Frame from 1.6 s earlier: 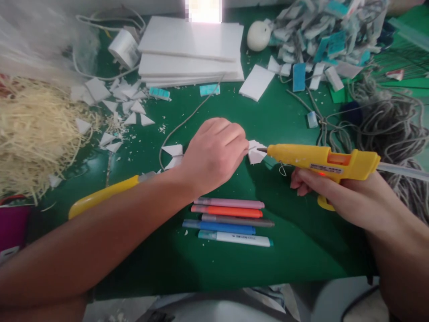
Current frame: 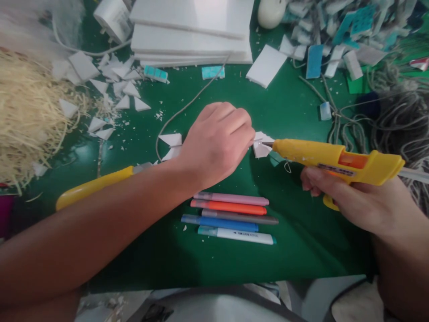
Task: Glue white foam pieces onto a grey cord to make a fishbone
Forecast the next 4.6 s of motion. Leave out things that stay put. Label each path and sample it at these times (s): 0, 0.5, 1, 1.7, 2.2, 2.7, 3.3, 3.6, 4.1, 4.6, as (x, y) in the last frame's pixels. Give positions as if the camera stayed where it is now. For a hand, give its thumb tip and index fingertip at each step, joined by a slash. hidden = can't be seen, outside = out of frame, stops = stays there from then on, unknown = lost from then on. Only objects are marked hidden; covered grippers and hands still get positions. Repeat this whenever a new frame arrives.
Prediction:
left hand: (246, 136)/(242, 148) (247, 137)/(242, 148) (248, 138)/(242, 148) (254, 141)/(244, 147) (253, 140)/(244, 147) (254, 141)/(244, 147) (260, 153)/(271, 128) (257, 150)/(271, 128) (260, 151)/(261, 140) (258, 152)/(258, 145)
right hand: (289, 166)/(308, 183) (290, 164)/(308, 184) (295, 172)/(306, 185) (297, 170)/(306, 183) (290, 166)/(310, 185) (294, 170)/(304, 181) (291, 170)/(303, 182) (287, 170)/(306, 183) (292, 170)/(303, 181) (293, 168)/(308, 185)

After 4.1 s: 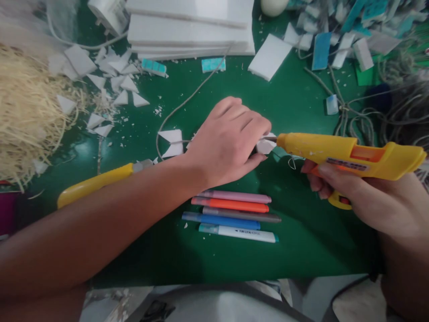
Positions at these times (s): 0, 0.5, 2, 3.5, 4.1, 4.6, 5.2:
yellow hot glue gun: (348, 157) (347, 157) (348, 157) (343, 157) (368, 144) (366, 146) (365, 149)
white foam fish head: (266, 143) (266, 143) (267, 141) (266, 140) (267, 141) (274, 138) (274, 138)
white foam strip: hidden hidden hidden hidden hidden (245, 136) (246, 145)
left hand: (263, 147)/(264, 136) (261, 148)/(261, 141) (262, 148)/(258, 144) (260, 148)/(255, 147) (256, 145)/(262, 142) (246, 145)/(261, 119) (252, 146)/(270, 116)
right hand: (297, 167)/(308, 178) (298, 165)/(313, 182) (313, 167)/(314, 182) (291, 163)/(312, 177) (354, 158)/(336, 162) (329, 156)/(325, 167) (323, 161)/(323, 176)

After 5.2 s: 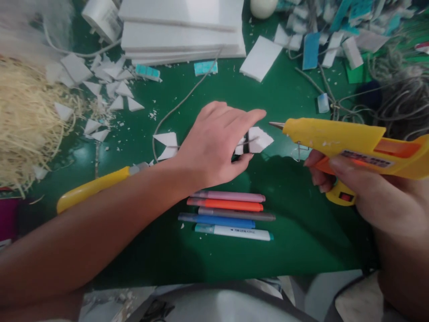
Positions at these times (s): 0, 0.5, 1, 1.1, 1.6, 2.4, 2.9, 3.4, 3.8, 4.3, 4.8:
yellow hot glue gun: (352, 147) (356, 150) (343, 159) (338, 160) (329, 161) (327, 162) stops
short grey cord: (244, 142) (235, 144) (218, 145) (218, 145) (218, 145) (230, 145) (235, 147) (239, 145) (235, 142) (237, 145) (218, 146)
white foam strip: (239, 146) (247, 142) (247, 142) (247, 142) (247, 142) (247, 142) (247, 142) (244, 144) stops
white foam strip: hidden (223, 140) (223, 140) (223, 140) (223, 140) (229, 144) (231, 149) (231, 143) (230, 138) (230, 151) (230, 145)
left hand: (246, 146)/(262, 116) (243, 148)/(252, 108) (194, 50)/(188, 105) (217, 94)/(203, 104) (227, 151)/(241, 106) (234, 154)/(253, 114) (240, 151)/(262, 120) (232, 142)/(232, 149) (233, 138)/(240, 136) (239, 156)/(253, 124) (193, 160)/(191, 135)
right hand: (313, 159)/(314, 174) (315, 161)/(315, 170) (292, 164)/(300, 173) (289, 167)/(298, 174) (284, 164)/(294, 180) (279, 163)/(292, 179) (279, 164)/(297, 185) (278, 163)/(292, 182) (289, 167)/(296, 185) (281, 171)/(293, 179) (283, 172)/(295, 174)

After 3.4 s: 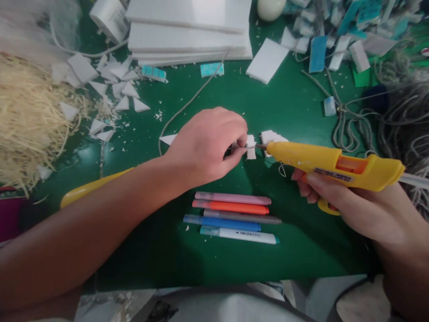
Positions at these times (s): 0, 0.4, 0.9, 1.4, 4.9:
short grey cord: (245, 148) (241, 144) (242, 147) (222, 148) (222, 150)
white foam strip: (202, 144) (202, 144) (202, 144) (202, 144) (204, 152)
left hand: (238, 145)/(238, 151) (239, 140)/(246, 139) (244, 159)/(259, 126) (198, 161)/(196, 137) (206, 159)/(203, 142)
right hand: (290, 168)/(299, 186) (302, 173)/(303, 188) (290, 175)/(300, 183) (291, 176)/(302, 177) (282, 180)/(297, 177)

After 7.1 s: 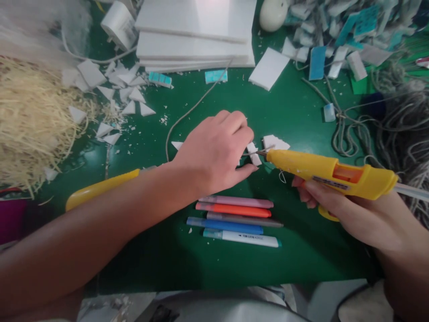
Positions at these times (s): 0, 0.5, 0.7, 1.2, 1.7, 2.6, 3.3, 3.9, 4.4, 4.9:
short grey cord: (248, 156) (244, 154) (252, 149) (240, 150) (241, 152) (251, 146) (251, 146) (252, 149) stops
left hand: (247, 161)/(243, 146) (243, 150)/(243, 151) (242, 144)/(240, 153) (246, 145)/(245, 154) (250, 148)/(248, 156) (242, 144)/(241, 151) (241, 146)/(240, 154) (240, 147)/(240, 156) (242, 149)/(243, 158) (244, 150)/(243, 159)
right hand: (289, 178)/(295, 186) (291, 181)/(294, 188) (290, 178)/(294, 188) (294, 177)/(297, 187) (290, 181)/(302, 192) (291, 182)/(294, 192) (288, 181)/(301, 200) (289, 181)/(301, 199) (292, 183)/(300, 197) (288, 179)/(290, 190)

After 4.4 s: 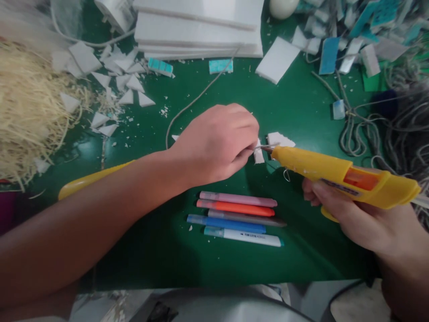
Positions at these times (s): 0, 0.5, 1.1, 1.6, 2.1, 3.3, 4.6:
yellow hot glue gun: (343, 178) (337, 177) (333, 177) (342, 178) (355, 178) (355, 174) (345, 178)
short grey cord: (259, 147) (259, 148) (248, 150) (250, 148) (250, 147) (250, 146) (239, 145)
left hand: (247, 145)/(247, 154) (249, 146)/(248, 156) (251, 153)/(258, 139) (251, 156)/(274, 129) (253, 157)/(272, 129) (251, 155)/(272, 130) (228, 165)/(256, 120)
right hand: (300, 182)/(305, 196) (296, 177)/(295, 189) (297, 180)/(301, 191) (297, 180)/(307, 189) (314, 184)/(301, 183) (321, 179)/(305, 182) (305, 176)/(287, 178)

